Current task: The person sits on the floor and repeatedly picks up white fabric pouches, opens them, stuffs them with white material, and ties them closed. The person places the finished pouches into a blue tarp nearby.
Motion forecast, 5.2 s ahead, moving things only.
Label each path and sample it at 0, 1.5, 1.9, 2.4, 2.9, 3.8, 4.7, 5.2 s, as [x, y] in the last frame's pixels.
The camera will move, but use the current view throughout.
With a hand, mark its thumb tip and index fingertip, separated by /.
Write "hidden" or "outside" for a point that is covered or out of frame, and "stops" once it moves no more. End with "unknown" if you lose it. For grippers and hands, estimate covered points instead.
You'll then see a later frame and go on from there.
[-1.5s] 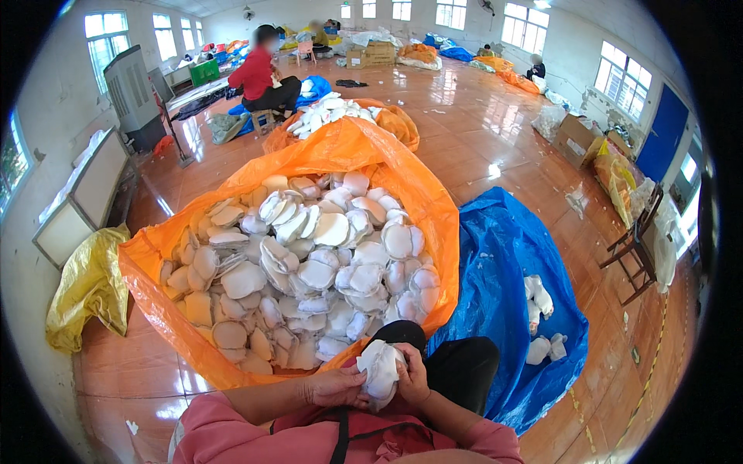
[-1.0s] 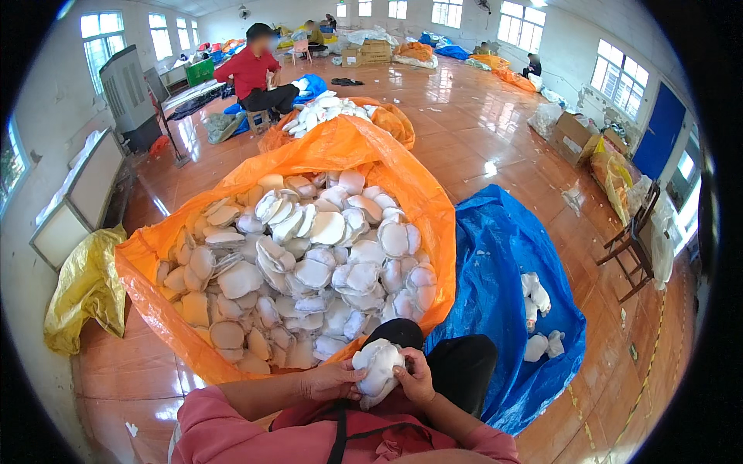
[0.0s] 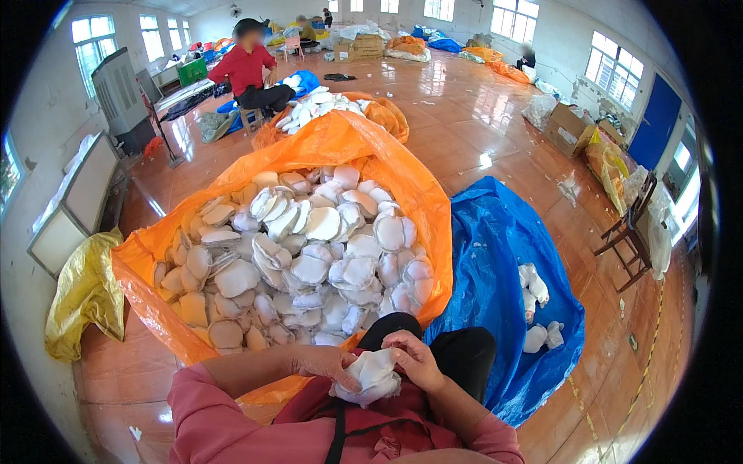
left hand: [356, 392]/[368, 384] [375, 373]/[383, 360] [374, 373]/[381, 357] [360, 387]/[379, 367] [368, 384]/[380, 360] [373, 381]/[374, 360] [368, 392]/[361, 364] [371, 394]/[362, 370]
right hand: [394, 352]/[387, 344] [385, 393]/[388, 361] [381, 385]/[390, 359] [384, 396]/[388, 368] [386, 394]/[390, 364] [384, 393]/[389, 362] [370, 386]/[379, 368] [382, 405]/[376, 372]

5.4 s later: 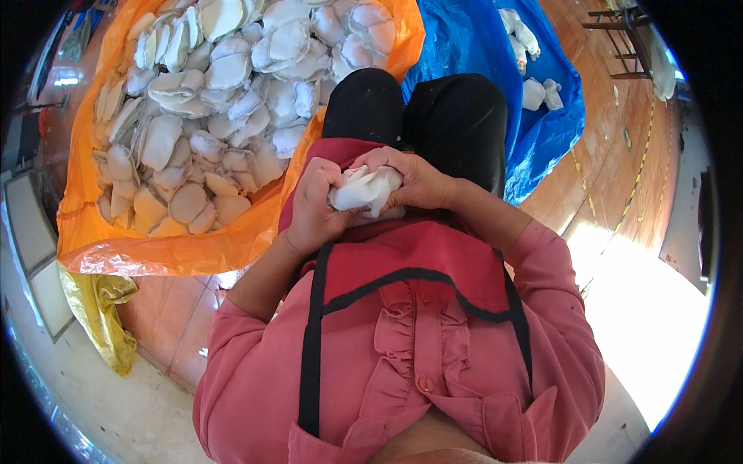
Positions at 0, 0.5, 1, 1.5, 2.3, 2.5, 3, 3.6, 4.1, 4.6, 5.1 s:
white fabric pouch: [367, 193] [354, 188] [350, 190] [340, 190] [357, 197] [358, 197] [356, 192] [361, 185] stops
left hand: [363, 202]/[342, 183] [345, 194]/[333, 178] [344, 197]/[325, 181] [327, 192]/[317, 172] [340, 212]/[342, 194] [340, 207]/[341, 188] [336, 184]/[330, 166] [342, 167]/[335, 152] [346, 153]/[339, 140] [336, 163]/[335, 152] [341, 173]/[334, 153]
right hand: [378, 213]/[365, 172] [359, 188]/[361, 164] [353, 187]/[352, 163] [344, 186]/[347, 161] [352, 193]/[355, 182] [357, 194]/[349, 177] [356, 189]/[347, 160] [363, 184]/[353, 151] [359, 170]/[358, 143] [358, 176]/[356, 149] [360, 174]/[363, 148]

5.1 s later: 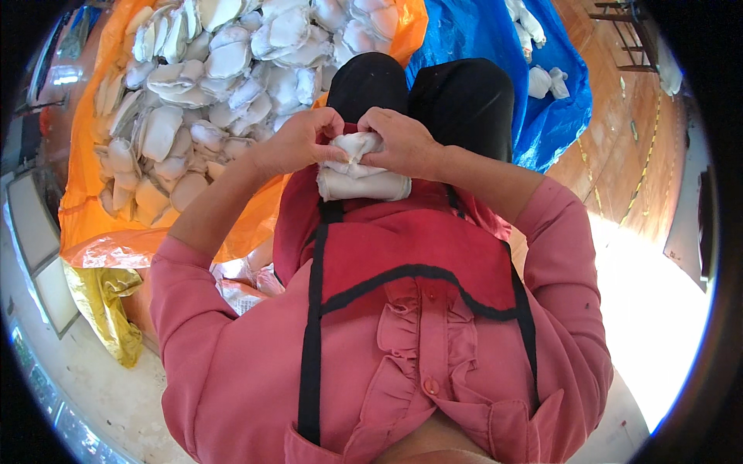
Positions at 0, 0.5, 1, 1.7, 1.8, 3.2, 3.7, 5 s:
white fabric pouch: [359, 169] [366, 173] [369, 178] [374, 179] [374, 178] [356, 156] [356, 159] [372, 165]
left hand: [342, 159]/[336, 139] [347, 164]/[340, 150] [356, 184]/[354, 172] [350, 176]/[347, 160] [350, 175]/[347, 159] [326, 138]/[315, 129] [335, 151]/[331, 147] [352, 170]/[347, 164]
right hand: [363, 160]/[365, 134] [364, 164]/[366, 140] [370, 173]/[369, 157] [375, 173]/[367, 152] [375, 174]/[366, 152] [348, 139]/[344, 118] [348, 139]/[343, 120] [371, 159]/[368, 140]

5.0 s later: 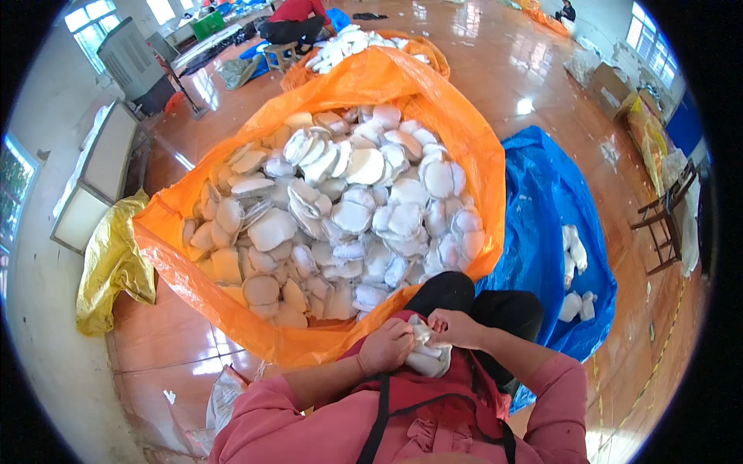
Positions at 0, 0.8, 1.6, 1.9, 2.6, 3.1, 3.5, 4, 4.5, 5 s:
white fabric pouch: [426, 349] [416, 351] [426, 357] [425, 356] [424, 359] [419, 360] [421, 356] [429, 307] stops
left hand: [413, 348]/[411, 342] [413, 339]/[408, 327] [414, 352]/[421, 336] [409, 350]/[418, 339] [406, 350]/[417, 342] [405, 347]/[415, 340] [421, 348]/[425, 330] [436, 325]/[442, 295] [434, 316]/[451, 289] [439, 317]/[452, 283]
right hand: [426, 345]/[429, 331] [421, 345]/[424, 331] [434, 342]/[432, 339] [426, 330]/[423, 326] [407, 331]/[406, 329] [410, 322]/[406, 323] [429, 312]/[425, 312] [444, 294]/[452, 296] [450, 292]/[452, 296] [456, 284]/[453, 290]

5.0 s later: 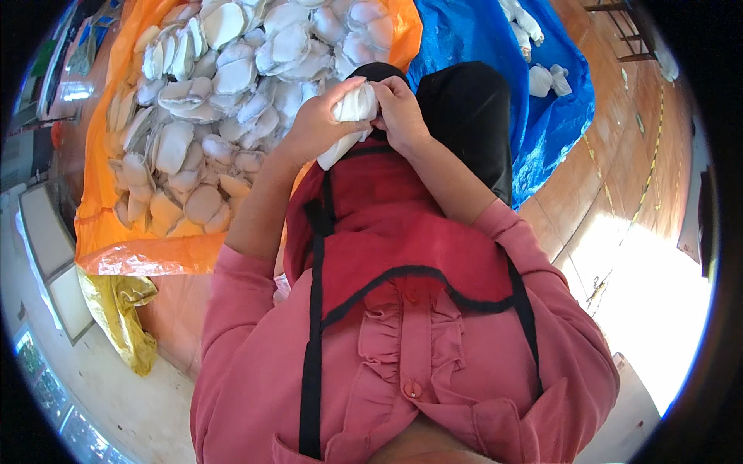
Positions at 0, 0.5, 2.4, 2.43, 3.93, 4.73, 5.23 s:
white fabric pouch: [349, 118] [341, 120] [332, 119] [332, 119] [328, 122] [337, 123] [340, 124]
left hand: [365, 127]/[361, 81] [355, 129]/[352, 87] [348, 121]/[353, 80] [348, 120]/[353, 80] [331, 87]/[342, 88] [337, 85]/[341, 95] [341, 86]/[339, 93]
right hand: [371, 81]/[371, 90] [362, 109]/[359, 88] [358, 111]/[363, 91] [358, 112]/[362, 92] [358, 113]/[344, 98] [363, 116]/[362, 95] [358, 119]/[357, 97]

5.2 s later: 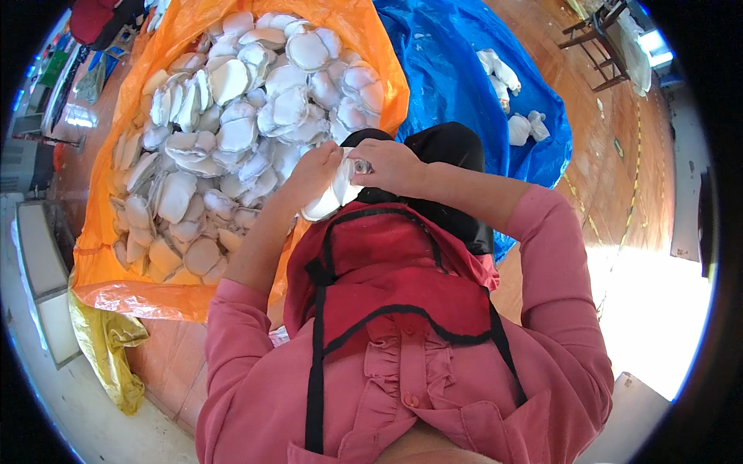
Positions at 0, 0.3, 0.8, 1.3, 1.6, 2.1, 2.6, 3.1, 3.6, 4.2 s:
white fabric pouch: [337, 187] [335, 187] [350, 191] [353, 188] [351, 189] [348, 189] [344, 188] [348, 187] [347, 180] [348, 177]
left hand: [338, 151]/[335, 158] [340, 149]/[331, 152] [344, 173]/[333, 173] [343, 165]/[333, 172] [337, 163]/[328, 169] [336, 161]/[324, 168] [335, 158]/[324, 167] [335, 156]/[326, 161] [346, 184]/[329, 176] [341, 171]/[337, 172]
right hand: [354, 183]/[353, 162] [352, 184]/[354, 162] [351, 190]/[366, 182] [356, 193]/[371, 181] [354, 192]/[373, 181] [353, 191]/[369, 179] [353, 189]/[352, 173] [356, 187]/[360, 171] stops

